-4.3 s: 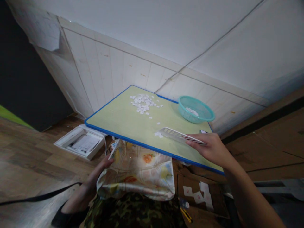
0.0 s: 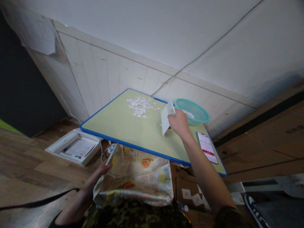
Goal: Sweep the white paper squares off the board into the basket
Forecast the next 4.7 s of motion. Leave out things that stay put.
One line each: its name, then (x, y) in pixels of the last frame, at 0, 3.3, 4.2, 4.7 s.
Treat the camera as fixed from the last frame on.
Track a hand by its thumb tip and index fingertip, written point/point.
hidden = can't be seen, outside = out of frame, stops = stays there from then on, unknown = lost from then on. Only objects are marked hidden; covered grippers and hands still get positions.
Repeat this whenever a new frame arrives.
white slotted plastic scraper: (167, 117) (161, 130) (166, 143) (168, 144)
left hand: (113, 164)/(116, 158) (108, 163)/(112, 158) (104, 166)/(108, 162) (106, 164)/(110, 160)
right hand: (171, 116)/(169, 117) (169, 134)/(162, 129) (176, 148)/(167, 143) (177, 151)/(169, 145)

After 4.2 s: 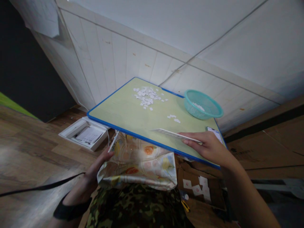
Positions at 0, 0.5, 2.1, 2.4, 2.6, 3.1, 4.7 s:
white slotted plastic scraper: (177, 136) (179, 136) (173, 139) (178, 144) (176, 143) (178, 135) (171, 116)
left hand: (112, 153)/(115, 150) (114, 152)/(117, 148) (115, 153)/(118, 150) (113, 156)/(113, 152) (116, 153)/(120, 147) (115, 153)/(119, 146) (116, 150)/(120, 143)
right hand: (187, 142)/(178, 135) (189, 145)/(179, 138) (186, 145)/(175, 139) (189, 150)/(176, 144) (188, 149)/(176, 143) (188, 142)/(180, 136) (178, 116)/(176, 118)

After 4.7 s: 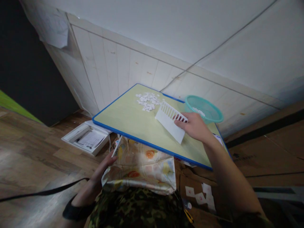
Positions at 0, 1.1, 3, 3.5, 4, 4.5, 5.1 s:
white slotted plastic scraper: (171, 121) (182, 124) (182, 124) (173, 113) (169, 113) (175, 118) (173, 118)
right hand: (178, 122)/(176, 123) (189, 122)/(188, 124) (190, 125)/(188, 123) (180, 115)/(178, 113) (176, 114)/(174, 114) (182, 119)/(180, 117) (180, 118)/(178, 117)

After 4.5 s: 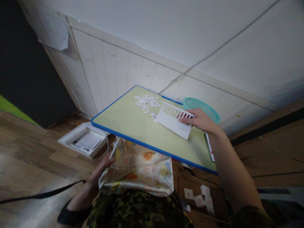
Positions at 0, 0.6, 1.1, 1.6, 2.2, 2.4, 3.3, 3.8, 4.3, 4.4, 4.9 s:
white slotted plastic scraper: (174, 120) (172, 120) (173, 116) (179, 124) (182, 126) (178, 124) (184, 127) (190, 129) (193, 130) (195, 126) (196, 126)
small bunch of white paper squares: (153, 116) (155, 117) (155, 118) (156, 121) (158, 122) (157, 123) (160, 126) (161, 126) (166, 125) stops
right hand: (181, 121)/(178, 119) (179, 121)/(177, 119) (179, 118)/(177, 116) (185, 123)/(183, 121) (189, 125)/(186, 123) (186, 125)/(184, 122) (193, 127)/(190, 125) (195, 129)/(192, 127) (199, 131)/(197, 128) (202, 129)/(199, 126) (202, 128)/(200, 125)

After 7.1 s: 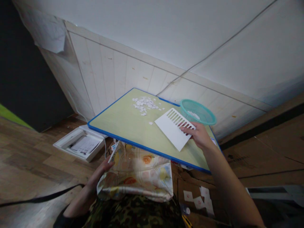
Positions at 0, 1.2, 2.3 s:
white slotted plastic scraper: (175, 129) (178, 130) (186, 129)
right hand: (181, 129)/(180, 127) (185, 130)/(184, 128) (192, 130)/(191, 127)

